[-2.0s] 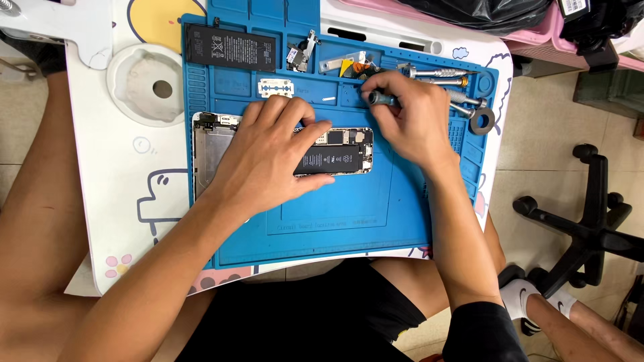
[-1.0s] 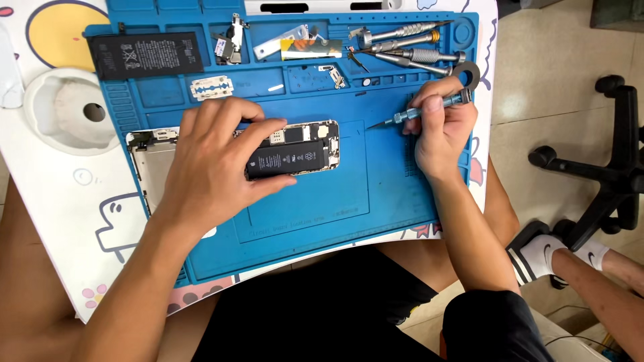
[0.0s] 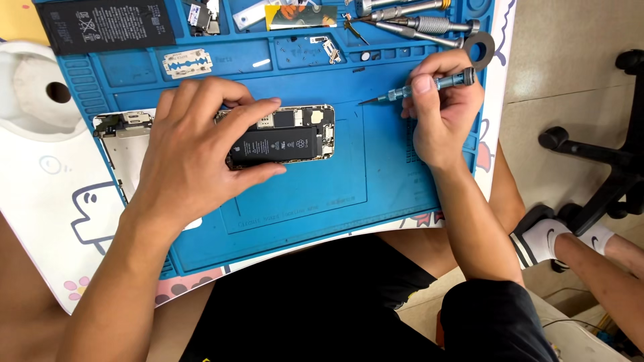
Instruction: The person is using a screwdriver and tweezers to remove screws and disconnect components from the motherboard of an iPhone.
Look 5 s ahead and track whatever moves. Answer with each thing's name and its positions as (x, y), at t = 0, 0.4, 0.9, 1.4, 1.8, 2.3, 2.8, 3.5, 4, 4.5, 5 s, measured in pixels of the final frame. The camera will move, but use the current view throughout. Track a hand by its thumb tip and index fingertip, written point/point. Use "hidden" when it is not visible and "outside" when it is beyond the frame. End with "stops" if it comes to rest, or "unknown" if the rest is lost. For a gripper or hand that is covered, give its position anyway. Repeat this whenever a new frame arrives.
blue precision screwdriver: (418, 89) (412, 90) (409, 79) (419, 91) (415, 78) (389, 74) (355, 84) (354, 88) (351, 87) (350, 88) (351, 95)
right hand: (423, 78)/(417, 78) (417, 80)/(430, 69) (419, 85)/(427, 72) (418, 98)/(420, 73) (398, 89)/(451, 68) (377, 86)/(439, 61) (347, 96)/(389, 73) (343, 100)/(384, 80) (331, 103)/(384, 84) (338, 97)/(376, 80) (338, 100)/(378, 87)

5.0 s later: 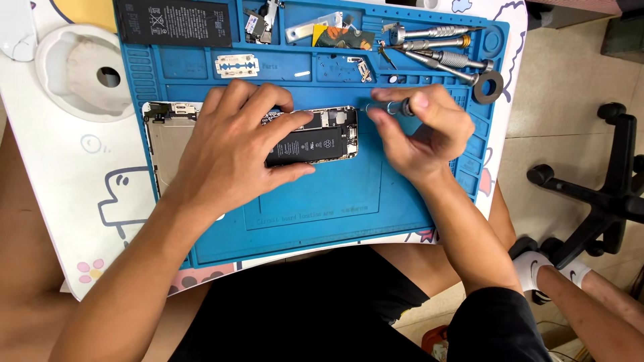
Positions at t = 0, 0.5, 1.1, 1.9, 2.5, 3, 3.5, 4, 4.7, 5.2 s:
blue precision screwdriver: (389, 108) (387, 102) (383, 107) (386, 106) (390, 104) (391, 94) stops
right hand: (371, 112)/(420, 102) (372, 107)/(414, 92) (378, 115)/(402, 86) (376, 123)/(415, 90) (377, 109)/(415, 92) (387, 102)/(423, 87) (394, 101)/(434, 88) (389, 101)/(425, 89) (388, 104)/(428, 91) (387, 100)/(427, 85)

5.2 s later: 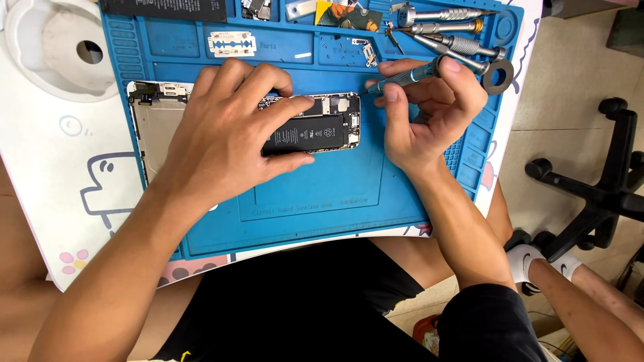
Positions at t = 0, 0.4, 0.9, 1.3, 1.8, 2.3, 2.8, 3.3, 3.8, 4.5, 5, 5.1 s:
blue precision screwdriver: (404, 78) (409, 79) (405, 76) (417, 77) (409, 83) (408, 77) (406, 78) (433, 87) (383, 113) (361, 98) (353, 47) (353, 47)
right hand: (395, 86)/(442, 70) (401, 86)/(451, 68) (395, 87)/(445, 67) (414, 81)/(469, 64) (405, 90)/(456, 78) (397, 88)/(445, 68) (397, 88)/(448, 68) (423, 90)/(474, 77) (370, 98)/(362, 101) (368, 101)/(363, 91) (365, 49)/(348, 44) (367, 51)/(347, 42)

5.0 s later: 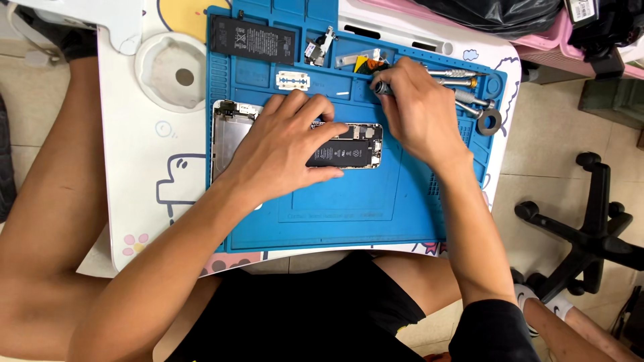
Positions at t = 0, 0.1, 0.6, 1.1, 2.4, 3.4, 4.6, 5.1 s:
blue precision screwdriver: (382, 88) (383, 88) (429, 103) (449, 121) (422, 143) (415, 152) stops
right hand: (392, 91)/(380, 86) (393, 92)/(379, 85) (418, 112)/(413, 91) (462, 125)/(478, 110) (411, 153)/(450, 135) (395, 163)/(438, 156) (396, 158)/(436, 153) (402, 156)/(443, 146)

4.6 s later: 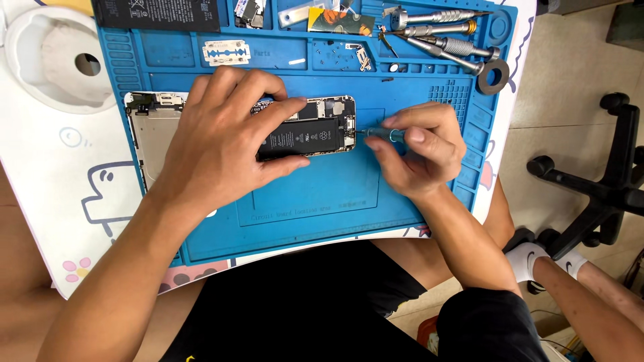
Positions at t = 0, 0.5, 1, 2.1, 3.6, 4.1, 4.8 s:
blue precision screwdriver: (385, 134) (390, 129) (385, 132) (387, 129) (390, 124) (388, 121) (394, 123)
right hand: (370, 141)/(413, 137) (377, 137)/(423, 125) (369, 137)/(411, 132) (373, 132)/(415, 124) (382, 131)/(419, 113) (380, 129)/(423, 109) (375, 130)/(425, 110)

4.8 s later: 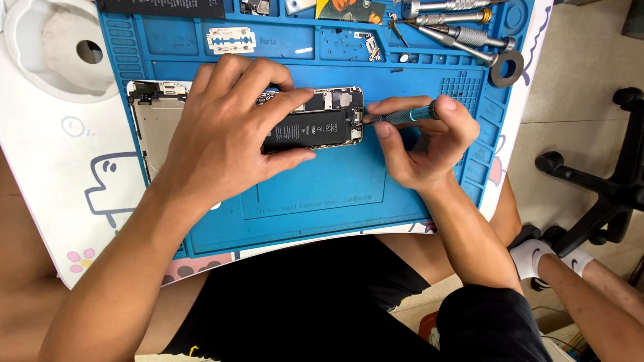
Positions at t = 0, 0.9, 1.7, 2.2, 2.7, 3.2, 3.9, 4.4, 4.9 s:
blue precision screwdriver: (404, 117) (405, 115) (403, 111) (384, 145) (407, 122) (398, 118) (403, 116) (395, 121) (367, 156)
right hand: (383, 123)/(437, 103) (388, 121)/(438, 105) (385, 116)/(434, 98) (366, 135)/(396, 157) (389, 125)/(442, 120) (381, 123)/(431, 110) (384, 121)/(435, 107) (377, 127)/(426, 121) (350, 151)/(340, 190)

